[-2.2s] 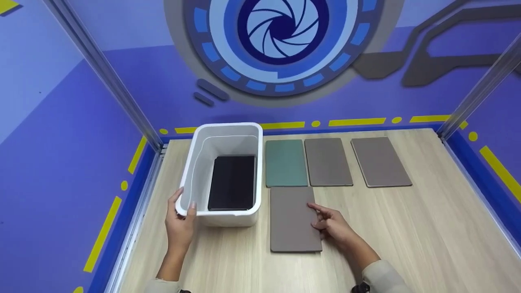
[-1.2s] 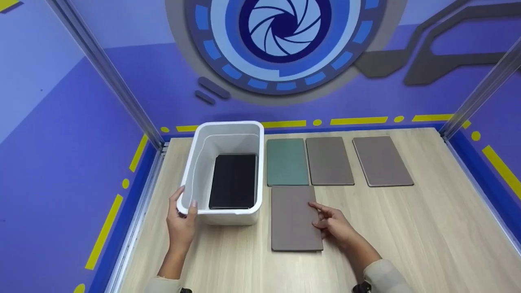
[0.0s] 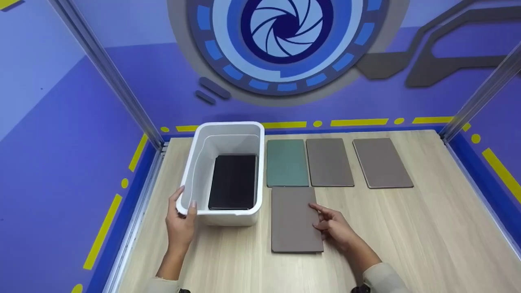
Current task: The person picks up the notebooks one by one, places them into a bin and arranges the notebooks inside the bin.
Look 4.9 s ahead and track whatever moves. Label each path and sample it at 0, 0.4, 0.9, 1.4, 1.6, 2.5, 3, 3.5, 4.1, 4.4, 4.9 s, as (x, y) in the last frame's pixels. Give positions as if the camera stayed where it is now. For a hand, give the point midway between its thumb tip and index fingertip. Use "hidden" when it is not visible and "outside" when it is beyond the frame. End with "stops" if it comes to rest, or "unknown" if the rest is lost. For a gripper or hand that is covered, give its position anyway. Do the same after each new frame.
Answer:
gray-brown notebook: (296, 219) (298, 217) (299, 216) (303, 213) (304, 210) (308, 190) (307, 177) (302, 170) (295, 164) (289, 163) (280, 162)
right hand: (314, 217) (317, 215) (319, 213) (323, 209) (324, 207) (331, 188) (331, 176) (327, 168) (320, 162) (315, 161) (305, 159)

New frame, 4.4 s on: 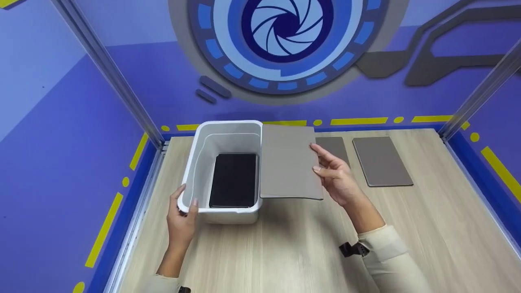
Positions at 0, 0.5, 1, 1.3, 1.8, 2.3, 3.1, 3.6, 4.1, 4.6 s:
gray-brown notebook: (290, 161) (280, 160) (265, 159) (255, 157) (241, 154) (228, 162) (235, 177) stops
right hand: (315, 159) (305, 157) (290, 155) (280, 153) (265, 151) (250, 154) (247, 157) (271, 150) (330, 145) (382, 156)

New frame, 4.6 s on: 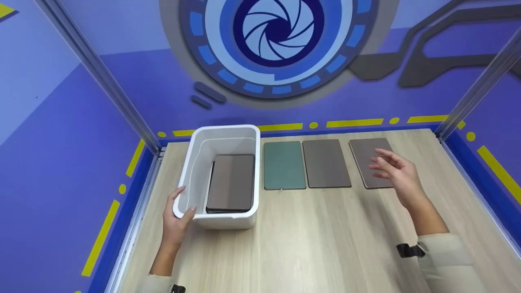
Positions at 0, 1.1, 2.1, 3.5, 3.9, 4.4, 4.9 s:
gray-brown notebook: (377, 163) (377, 163) (377, 163) (376, 184) (376, 193) stops
right hand: (377, 158) (405, 176) (390, 175) (384, 202) (384, 212) (384, 211) (386, 205)

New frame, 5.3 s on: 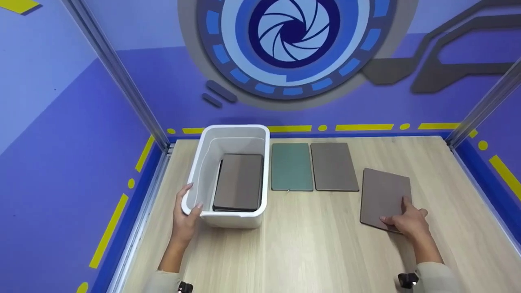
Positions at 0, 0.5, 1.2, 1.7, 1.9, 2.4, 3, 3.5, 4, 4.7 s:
right hand: (397, 208) (408, 209) stops

